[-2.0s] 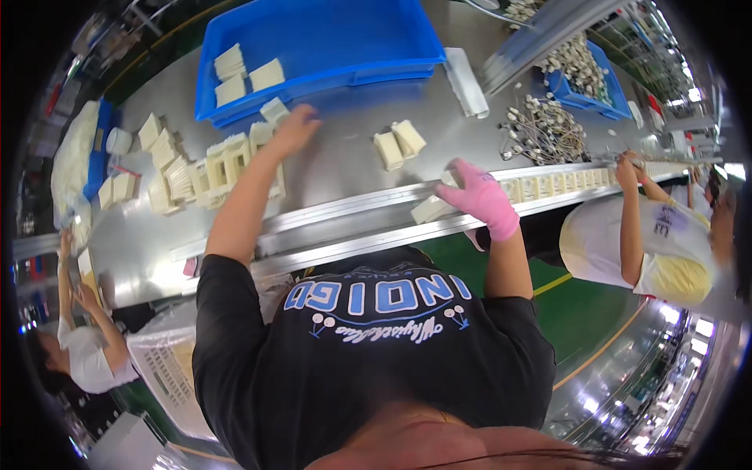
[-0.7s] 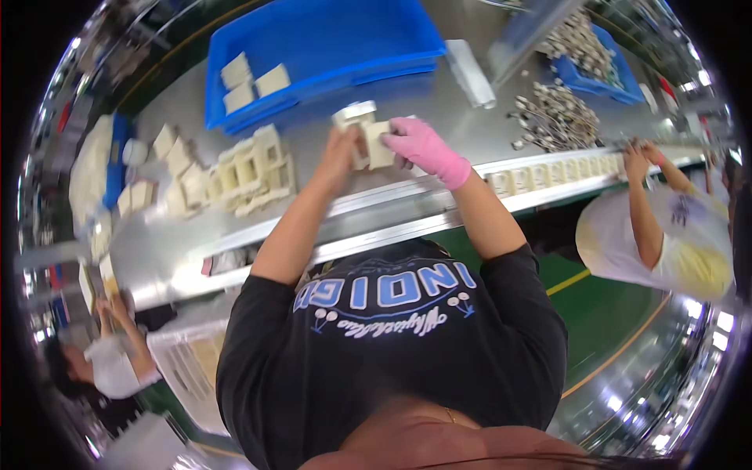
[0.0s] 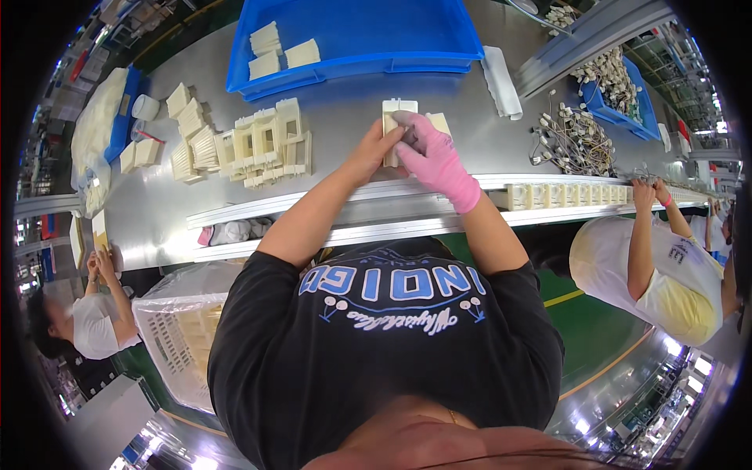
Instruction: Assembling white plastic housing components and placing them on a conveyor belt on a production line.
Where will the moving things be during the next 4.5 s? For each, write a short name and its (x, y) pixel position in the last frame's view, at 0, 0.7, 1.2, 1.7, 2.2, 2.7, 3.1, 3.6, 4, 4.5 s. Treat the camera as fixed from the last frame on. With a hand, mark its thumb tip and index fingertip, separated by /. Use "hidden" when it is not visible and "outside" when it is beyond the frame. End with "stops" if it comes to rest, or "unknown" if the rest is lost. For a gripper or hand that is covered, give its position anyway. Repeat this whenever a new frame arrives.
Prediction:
white plastic housing frame: (398, 129) (455, 201) (477, 196) (477, 196) hidden hidden hidden hidden hidden hidden
white plastic housing frame: (298, 154) (298, 154) (338, 160) (372, 120) (387, 117) (388, 126) (404, 195) (455, 200) (440, 174) (437, 179)
cream pleated insert: hidden hidden (435, 125) (432, 100) (387, 125) (390, 130) hidden hidden hidden hidden
left hand: (393, 122)/(399, 118) (368, 154)/(376, 150) (335, 150)/(336, 143) (366, 103)/(369, 107) (376, 114)/(385, 105) (385, 120)/(392, 114) (393, 159)/(398, 158) (117, 228)/(156, 210) (105, 266)/(102, 274) (236, 426)/outside
right hand: (403, 141)/(401, 116) (458, 185)/(461, 166) (438, 133)/(442, 117) (429, 117)/(440, 94) (394, 134)/(403, 106) (401, 144)/(396, 113) (426, 182)/(408, 159) (453, 177)/(458, 161) (431, 167)/(434, 152) (435, 174)/(438, 158)

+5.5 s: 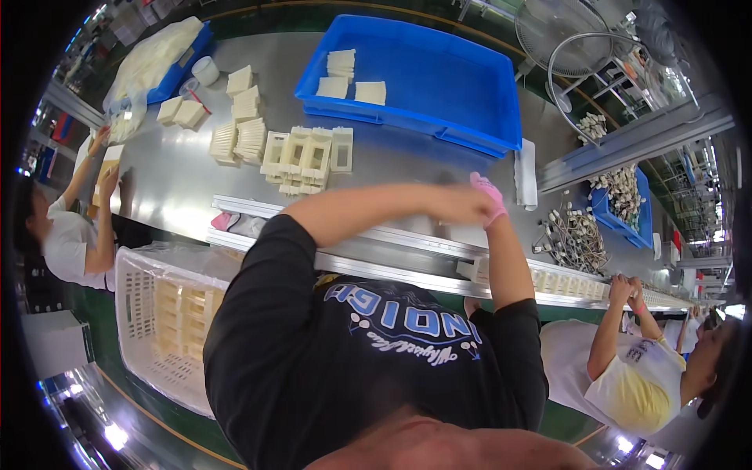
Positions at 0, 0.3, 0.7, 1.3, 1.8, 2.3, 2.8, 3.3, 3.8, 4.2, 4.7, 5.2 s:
white plastic housing frame: (341, 150) (349, 156) (393, 145) (432, 173) (446, 172) (449, 198) (448, 262) (464, 267) stops
white plastic housing frame: (317, 154) (317, 154) (317, 154) (317, 154) (317, 154) (317, 154) (317, 154) (353, 174) (414, 164) (409, 172) (434, 177) (435, 175)
cream pleated insert: hidden hidden (463, 204) (440, 197) (442, 181) (447, 200) hidden hidden hidden hidden hidden hidden
cream pleated insert: hidden hidden hidden hidden hidden hidden hidden hidden (440, 203) (446, 203) (438, 190) (433, 184)
left hand: (486, 226)/(492, 222) (362, 135)/(362, 125) (386, 139)/(394, 127) (428, 163)/(427, 166) (434, 168)/(440, 161) (452, 193)/(457, 193) (350, 161)/(367, 161) (352, 167)/(356, 167) (412, 152)/(414, 158) (405, 159)/(410, 165) (429, 170)/(431, 170) (429, 169)/(436, 164)
right hand: (464, 190)/(474, 183) (459, 204)/(470, 193) (461, 207)/(471, 197) (445, 196)/(446, 206) (443, 189)/(458, 170) (469, 201)/(478, 172) (440, 255)/(445, 232) (460, 204)/(469, 192) (446, 198)/(455, 191) (443, 210)/(456, 200) (442, 187)/(442, 193) (433, 191)/(449, 172)

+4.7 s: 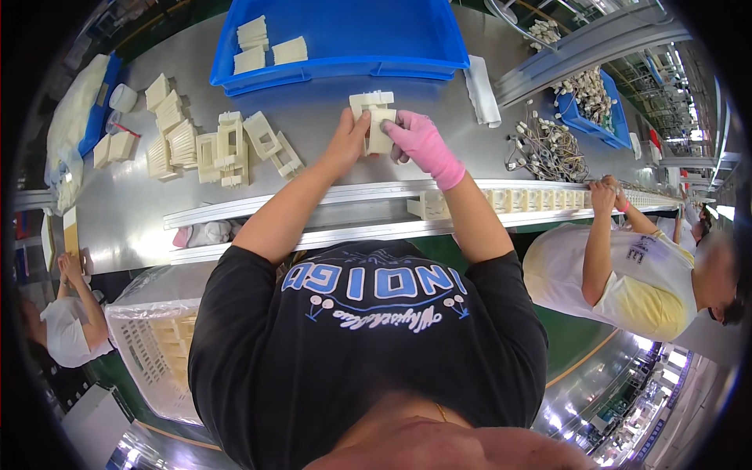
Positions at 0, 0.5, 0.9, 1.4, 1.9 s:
white plastic housing frame: (372, 119) (372, 116) (369, 132) (417, 193) (397, 203)
white plastic housing frame: (262, 135) (262, 135) (262, 135) (262, 135) (333, 146)
left hand: (365, 112)/(369, 111) (363, 112)/(372, 103) (369, 128)/(374, 130) (297, 138)/(307, 137) (325, 136)/(324, 131)
right hand: (383, 127)/(386, 133) (374, 134)/(387, 108) (397, 133)/(403, 100) (369, 199)/(375, 179) (414, 128)/(427, 120)

